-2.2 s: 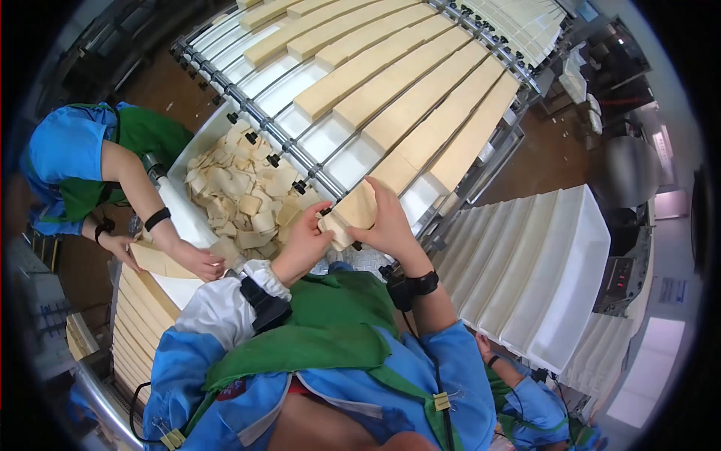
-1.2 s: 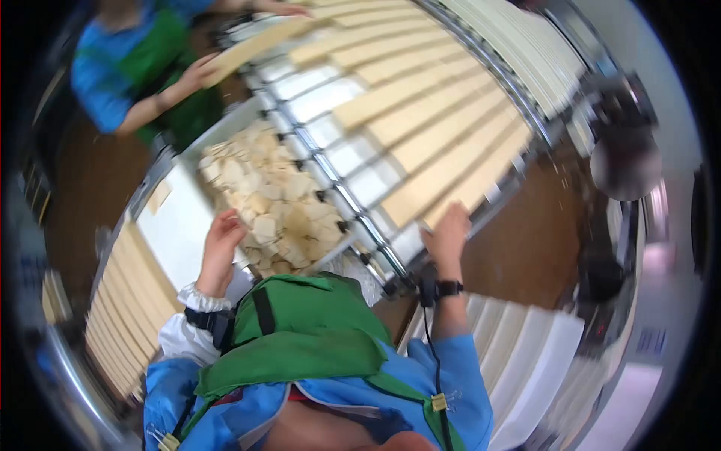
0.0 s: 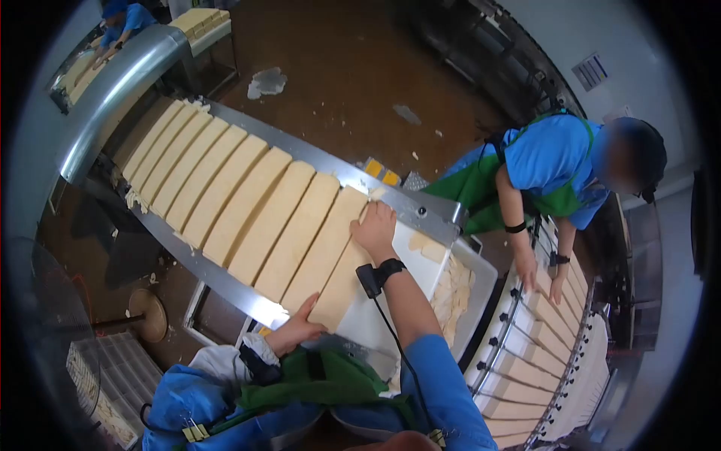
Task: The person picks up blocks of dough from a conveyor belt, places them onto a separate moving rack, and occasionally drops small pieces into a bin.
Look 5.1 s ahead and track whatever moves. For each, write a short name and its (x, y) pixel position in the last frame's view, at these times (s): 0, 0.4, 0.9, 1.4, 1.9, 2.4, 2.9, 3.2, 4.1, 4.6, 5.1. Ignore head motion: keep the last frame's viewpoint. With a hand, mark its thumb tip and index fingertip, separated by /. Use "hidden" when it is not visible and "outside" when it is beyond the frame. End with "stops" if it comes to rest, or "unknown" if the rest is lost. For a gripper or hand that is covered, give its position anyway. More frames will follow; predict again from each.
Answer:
long dough block: (347, 276) (360, 276) (400, 324) (499, 360) (521, 339) (530, 346) (537, 357) (537, 357) (537, 357) hidden hidden
short dough block: hidden hidden hidden hidden hidden hidden (528, 350) (511, 390) (512, 394) hidden hidden
square dough end piece: hidden hidden hidden hidden hidden hidden (518, 345) (513, 380) hidden hidden hidden
long dough block: (295, 235) (295, 235) (295, 235) (295, 235) (295, 235) (295, 235) (295, 235) (295, 235) (295, 235) (295, 235) (350, 273)
left hand: (327, 329)/(317, 295) (343, 331)/(327, 294) (357, 335)/(361, 304) (464, 354)/(481, 334) (519, 344)/(530, 317) (517, 332)/(520, 315) (515, 349)/(525, 334) (509, 379)/(521, 366) (399, 353)/(399, 332) (339, 346)/(327, 320) (329, 338)/(321, 302)
right hand: (357, 222)/(372, 204) (378, 230)/(399, 218) (425, 338)/(442, 313) (510, 371)/(527, 359) (531, 343)/(536, 342) (520, 346)/(523, 348) (519, 354)/(541, 349) (505, 390)/(525, 387) (491, 379)/(515, 378) (399, 313)/(412, 290) (357, 227)/(371, 206)

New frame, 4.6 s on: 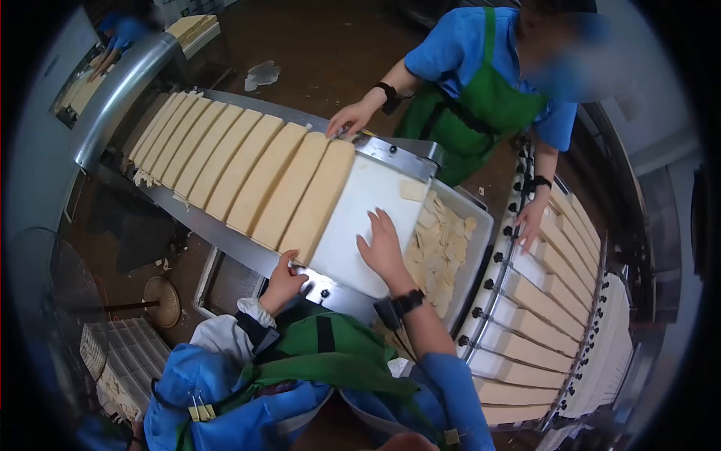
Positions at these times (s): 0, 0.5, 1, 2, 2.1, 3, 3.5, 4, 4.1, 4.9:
long dough block: (319, 201) (313, 203) (326, 209) (462, 355) (470, 367) (490, 371) (504, 377) stops
short dough block: hidden hidden hidden hidden hidden hidden (479, 365) (477, 421) (474, 419) hidden
square dough end piece: hidden hidden hidden hidden hidden hidden (465, 356) (469, 379) (468, 379) hidden
left hand: (307, 278)/(297, 254) (296, 268)/(291, 236) (308, 260)/(302, 231) (420, 353)/(440, 323) (436, 374)/(454, 343) (464, 363)/(471, 340) (457, 361)/(478, 348) (465, 376)/(483, 368) (466, 374)/(484, 366) (381, 290)/(379, 265)
right hand: (361, 236)/(373, 212) (323, 165)/(335, 146) (350, 168)/(369, 158) (477, 376)/(500, 359) (485, 385)/(506, 366) (480, 375)/(487, 378) (464, 371)/(502, 360) (460, 425)/(493, 417) (457, 425)/(491, 416) (472, 379)/(510, 369)

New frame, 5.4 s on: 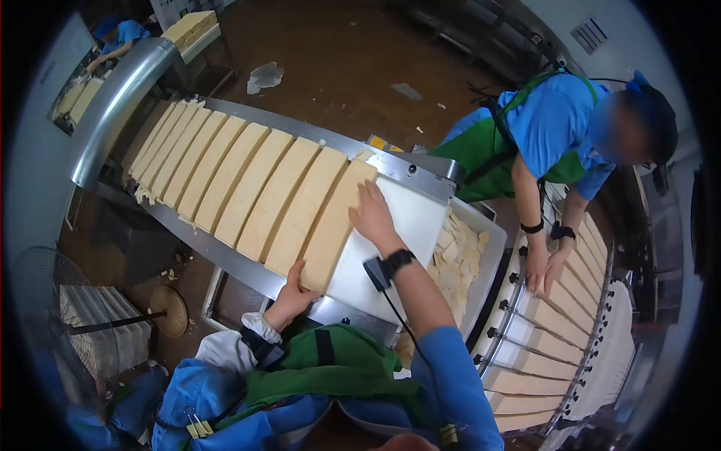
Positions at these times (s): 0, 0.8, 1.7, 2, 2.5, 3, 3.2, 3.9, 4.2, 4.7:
long dough block: (337, 225) (364, 237) (497, 327) (517, 327) (533, 336) (541, 344) stops
short dough block: hidden hidden hidden hidden hidden (519, 324) (526, 334) (524, 359) stops
square dough end piece: hidden hidden hidden hidden hidden (498, 313) (517, 330) (502, 339) (471, 315) hidden
left hand: (318, 295)/(302, 262) (339, 288)/(333, 255) (450, 321)/(466, 294) (498, 333)/(513, 303) (519, 326)/(513, 299) (499, 314)/(502, 305) (511, 338)/(516, 325) (500, 337)/(503, 323) (471, 317)/(473, 303) (456, 326)/(457, 306)
right hand: (352, 210)/(362, 186) (389, 201)/(415, 192) (506, 341)/(524, 324) (516, 342)/(531, 318) (526, 340)/(532, 337) (515, 324)/(535, 320) (514, 336)/(542, 330) (515, 358)/(540, 354) (513, 357)/(540, 357) (506, 357)/(514, 349)

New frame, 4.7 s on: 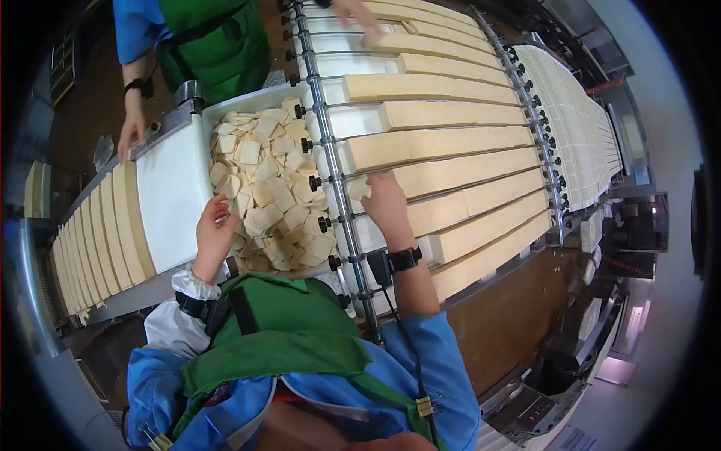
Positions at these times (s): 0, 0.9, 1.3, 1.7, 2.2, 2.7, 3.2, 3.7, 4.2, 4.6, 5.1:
long dough block: (115, 231) (115, 231) (115, 231) (138, 220) (141, 228) (145, 222) (168, 233) (319, 285) (387, 286) (399, 279) (430, 272)
left hand: (236, 215)/(226, 196) (201, 245)/(194, 229) (165, 263)/(153, 250) (144, 276)/(126, 274) (139, 280)/(135, 267) (137, 271)/(128, 250) (151, 262)/(140, 240) (257, 321)/(270, 274) (344, 333)/(352, 285) (348, 299)/(343, 264) (332, 297)/(348, 261)
right hand: (371, 195)/(374, 179) (385, 184)/(417, 163) (394, 179)/(428, 157) (156, 201)/(143, 186) (115, 200)/(112, 179) (135, 176)/(142, 156) (189, 224)/(183, 198) (385, 289)/(392, 250) (433, 271)/(435, 249) (386, 296)/(397, 287) (350, 298)/(391, 266)

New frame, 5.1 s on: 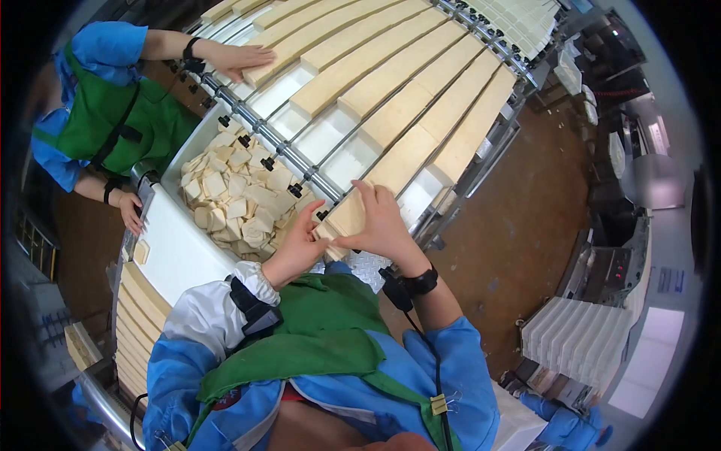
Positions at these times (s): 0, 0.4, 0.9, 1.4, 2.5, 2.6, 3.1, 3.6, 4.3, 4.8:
short dough block: (349, 215) (413, 206) (432, 183) hidden hidden hidden hidden hidden hidden hidden
square dough end piece: (328, 238) (292, 252) hidden hidden hidden hidden hidden hidden hidden hidden
long dough block: (137, 312) (137, 312) (137, 312) (137, 312) (163, 311) (162, 312) (163, 306) (184, 286) (264, 193) (285, 164)
left hand: (329, 242)/(325, 203) (278, 257)/(289, 215) (222, 245)/(211, 220) (214, 260)/(208, 246) (184, 346)/(182, 340) (182, 346)/(182, 340) (185, 333)/(180, 329) (187, 324)/(168, 310) (227, 252)/(206, 222) (240, 221)/(210, 187)
right hand: (344, 233)/(361, 181) (408, 230)/(427, 176) (410, 202)/(441, 166) (362, 193)/(381, 152) (135, 298)/(124, 282) (133, 299)/(124, 284) (130, 285)/(124, 269) (189, 270)/(171, 239) (306, 156)/(286, 132) (311, 111)/(339, 113)

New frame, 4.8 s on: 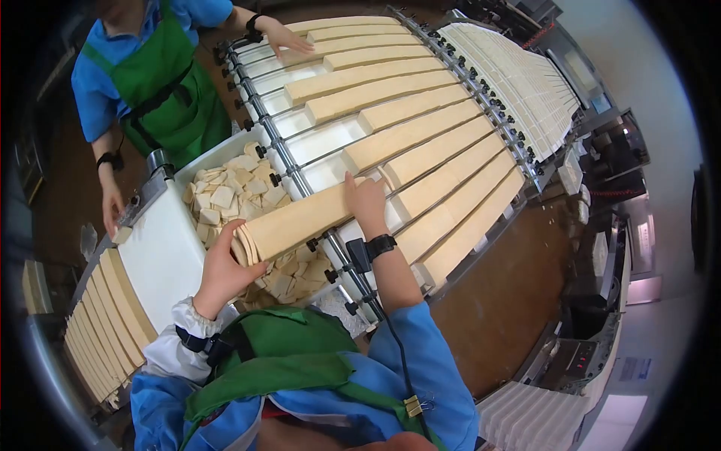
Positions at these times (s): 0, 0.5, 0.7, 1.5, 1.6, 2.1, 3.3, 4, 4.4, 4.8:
long dough block: (310, 218) (340, 203) (328, 206) (364, 189) (364, 189) (364, 189) hidden hidden hidden hidden
short dough block: hidden hidden hidden (372, 223) (382, 220) (391, 215) hidden hidden hidden hidden
long dough block: (115, 310) (115, 310) (115, 310) (115, 310) (115, 310) (115, 310) (147, 305) (177, 296) (191, 301) (265, 179)
left hand: (265, 263)/(244, 220) (294, 229)/(273, 203) (285, 233)/(268, 209) (270, 256)/(268, 219) (261, 255)/(256, 223) (229, 268)/(221, 247) (152, 347)/(145, 341) (157, 336)/(141, 316) (168, 327)/(151, 308) (218, 219)/(200, 189)
right hand: (347, 175)/(368, 184) (336, 212)/(353, 205) (321, 220)/(339, 213) (361, 235)/(393, 188) (372, 233)/(402, 189) (367, 221)/(405, 196) (110, 283)/(104, 263) (175, 291)/(175, 245) (204, 289)/(191, 261) (308, 168)/(301, 132)

